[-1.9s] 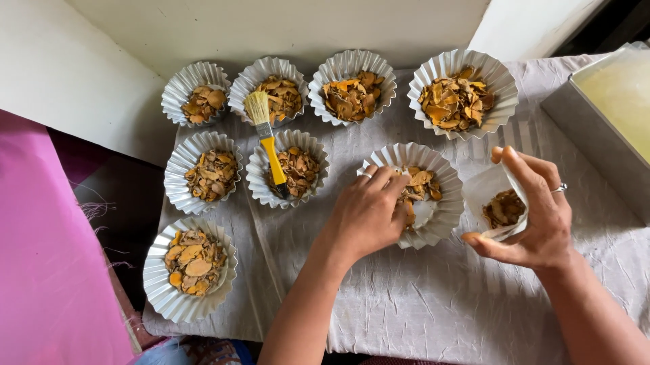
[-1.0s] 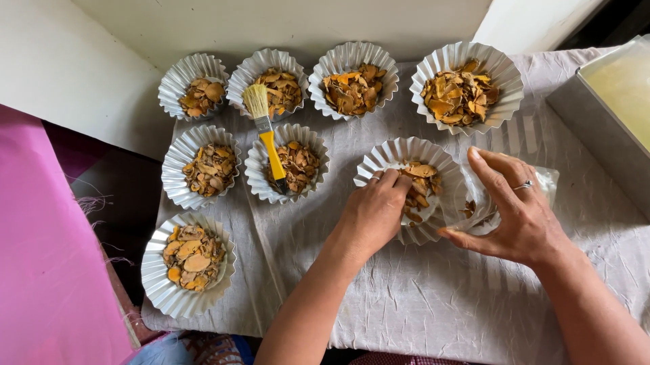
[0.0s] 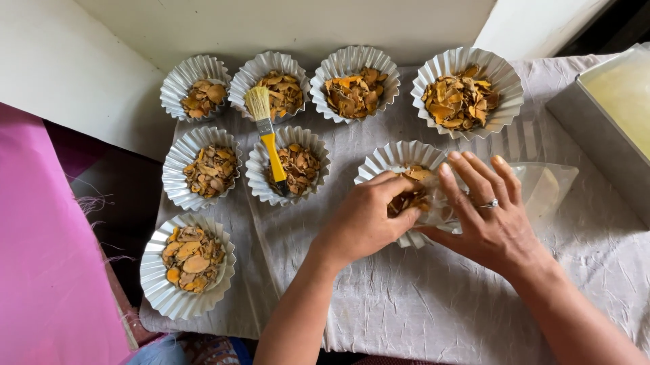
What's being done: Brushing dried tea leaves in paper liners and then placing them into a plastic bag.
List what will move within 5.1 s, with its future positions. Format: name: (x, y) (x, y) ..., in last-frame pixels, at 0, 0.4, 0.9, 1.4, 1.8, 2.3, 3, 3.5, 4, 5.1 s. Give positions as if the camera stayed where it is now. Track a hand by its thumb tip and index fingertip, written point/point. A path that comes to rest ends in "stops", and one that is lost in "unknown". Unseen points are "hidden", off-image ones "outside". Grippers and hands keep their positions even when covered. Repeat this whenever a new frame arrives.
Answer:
clear plastic bag: (513, 195) (494, 197) (474, 196) (564, 198) (498, 201) (487, 201) (476, 195) (499, 192) (508, 188) (490, 199)
bunch of dried orange-brown pieces: (408, 198) (443, 196) (465, 200) (554, 206) (501, 204) (477, 205) (489, 199) (497, 193) (509, 192) (490, 202)
left hand: (418, 211)/(420, 192) (439, 202)/(454, 184) (424, 209)/(435, 198) (417, 195)/(424, 172) (418, 216)/(415, 176) (398, 196)/(409, 193) (425, 193)/(438, 173) (419, 189)/(421, 163) (385, 204)/(414, 186) (413, 231)/(418, 187)
right hand: (417, 226)/(442, 169) (429, 215)/(470, 151) (446, 231)/(498, 148) (516, 237)/(590, 144) (463, 239)/(508, 153) (447, 231)/(479, 158) (429, 222)/(462, 153) (461, 221)/(531, 150) (459, 216)/(538, 146) (453, 229)/(506, 150)

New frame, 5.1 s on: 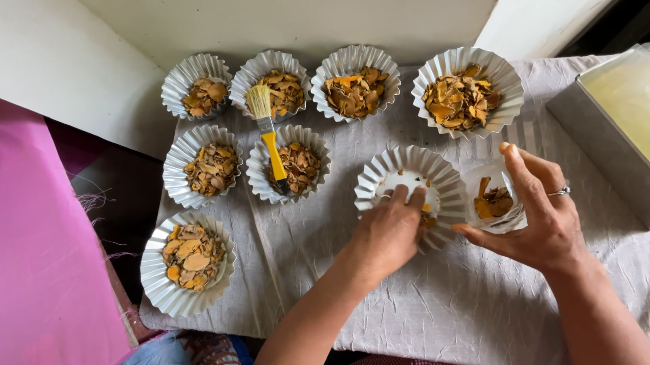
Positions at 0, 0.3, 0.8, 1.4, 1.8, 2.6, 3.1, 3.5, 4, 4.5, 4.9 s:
clear plastic bag: (493, 199) (487, 200) (470, 204) (473, 200) (472, 199) (473, 202) (551, 178) (568, 179) (525, 193) (519, 196) (517, 197)
bunch of dried orange-brown pieces: (493, 202) (485, 203) (461, 204) (462, 200) (462, 198) (459, 205) (543, 183) (553, 183) (521, 197) (516, 198) (512, 200)
left hand: (414, 231)/(420, 187) (415, 236)/(432, 197) (399, 203)/(415, 205) (444, 207)/(448, 174) (433, 199)/(442, 169) (438, 207)/(444, 190) (429, 197)/(436, 180) (401, 230)/(414, 211) (419, 218)/(437, 211) (402, 205)/(419, 190) (410, 209)/(417, 195)
right hand: (455, 229)/(509, 150) (453, 232)/(501, 153) (443, 239)/(472, 157) (433, 227)/(482, 161) (439, 229)/(502, 152) (434, 236)/(498, 163) (524, 214)/(640, 123) (523, 212)/outside (482, 227)/(595, 142) (475, 229)/(585, 147) (471, 229)/(578, 149)

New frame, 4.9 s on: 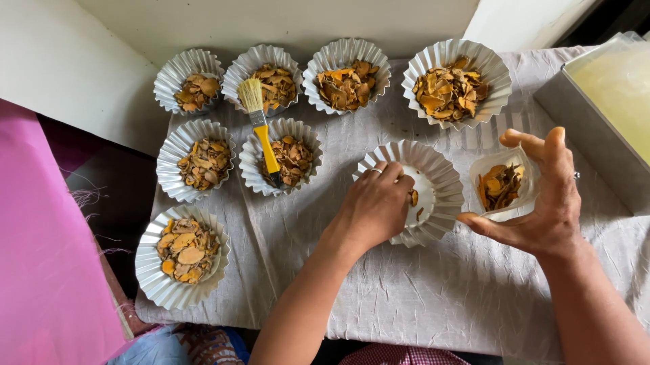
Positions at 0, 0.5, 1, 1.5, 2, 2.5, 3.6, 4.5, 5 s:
clear plastic bag: (504, 184) (489, 189) (469, 196) (467, 197) (486, 182) (485, 182) (479, 204) (470, 214) (454, 236)
bunch of dried orange-brown pieces: (500, 187) (486, 190) (464, 198) (458, 204) (486, 185) (485, 185) (470, 206) (470, 232) (451, 246)
left hand: (402, 200)/(409, 186) (408, 209)/(412, 202) (428, 199)/(431, 179) (440, 206)/(451, 187) (384, 204)/(409, 194) (396, 208)/(410, 198) (477, 240)/(460, 198) (446, 237)/(446, 200) (444, 219)/(440, 211)
right hand: (461, 217)/(561, 133) (451, 221)/(534, 141) (435, 228)/(495, 158) (436, 221)/(490, 162) (448, 210)/(540, 145) (444, 214)/(528, 145) (434, 238)/(532, 166) (502, 189)/(488, 195) (473, 213)/(454, 203)

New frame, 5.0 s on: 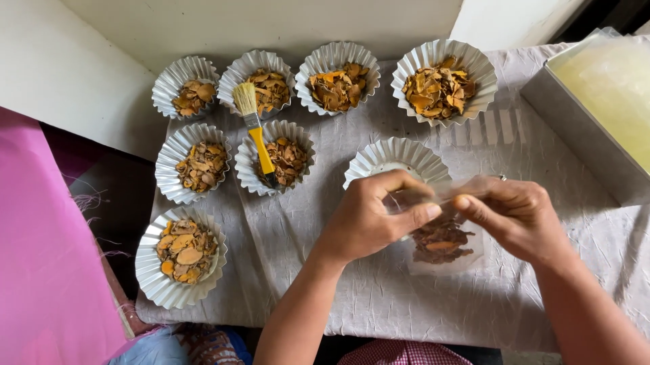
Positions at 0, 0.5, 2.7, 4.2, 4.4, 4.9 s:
clear plastic bag: (444, 231) (447, 254) hidden hidden hidden hidden
yellow-handled brush: (255, 132) (255, 132) (255, 132) (310, 175) (349, 184) (326, 183)
large fluted liner: (397, 182) (397, 182) (397, 182) (443, 183) (458, 181) (454, 180)
small fluted liner of dried pieces: (275, 158) (275, 158) (275, 158) (317, 175) (354, 179) (353, 178)
bunch of dried orange-brown pieces: (441, 241) (445, 257) hidden hidden hidden hidden
left hand: (433, 214)/(429, 207) (439, 229)/(410, 231) (337, 216)/(328, 201) (310, 210)/(315, 206) (344, 215)/(344, 212) (322, 206)/(324, 177)
right hand: (462, 209)/(444, 200) (457, 223)/(439, 211) (567, 235)/(563, 222) (476, 247)/(478, 209) (488, 247)/(494, 210) (462, 239)/(466, 208)

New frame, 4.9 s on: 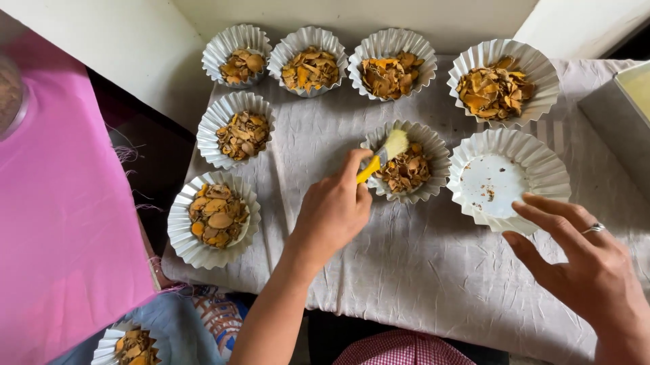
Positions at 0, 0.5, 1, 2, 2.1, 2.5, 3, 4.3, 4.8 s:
yellow-handled brush: (374, 163) (390, 155) (350, 148) (338, 160) (336, 163) (353, 151) (352, 142) (355, 148) (362, 158)
dried orange-brown slice: hidden hidden hidden (416, 149) (414, 149) (452, 129) hidden hidden hidden
left hand: (363, 187)/(370, 158) (408, 165)/(404, 145) (377, 145)/(370, 136) (375, 149)/(371, 139) (375, 150)/(371, 138) (381, 149)/(379, 145) (375, 140)/(371, 137) (385, 146)/(382, 139) (389, 160)/(388, 146)
right hand: (505, 238)/(516, 207) (439, 189)/(434, 168) (396, 169)/(402, 160) (420, 158)/(418, 140) (418, 159)/(417, 140) (459, 152)/(460, 129) (443, 209)/(453, 190) (412, 169)/(415, 150) (445, 150)/(437, 151)

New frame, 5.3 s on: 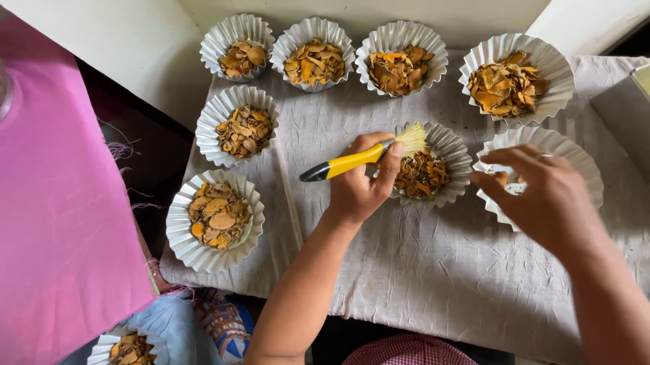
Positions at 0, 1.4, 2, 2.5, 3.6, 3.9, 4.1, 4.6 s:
yellow-handled brush: (366, 156) (359, 154) (361, 157) (367, 152) (392, 168) (376, 158) stops
small dried orange slice: hidden hidden hidden hidden (465, 131) (523, 197) hidden hidden
left hand: (398, 151)/(393, 139) (392, 145)/(385, 133) (400, 145)/(394, 134) (399, 147)/(393, 136) (420, 161)/(415, 152) (406, 151)/(399, 140) stops
right hand: (471, 181)/(480, 158) (435, 162)/(434, 153) (426, 156)/(424, 150) (519, 177)/(529, 176) (476, 142)/(468, 143) (521, 182)/(528, 176) (446, 189)/(444, 170) (427, 179)/(430, 174)

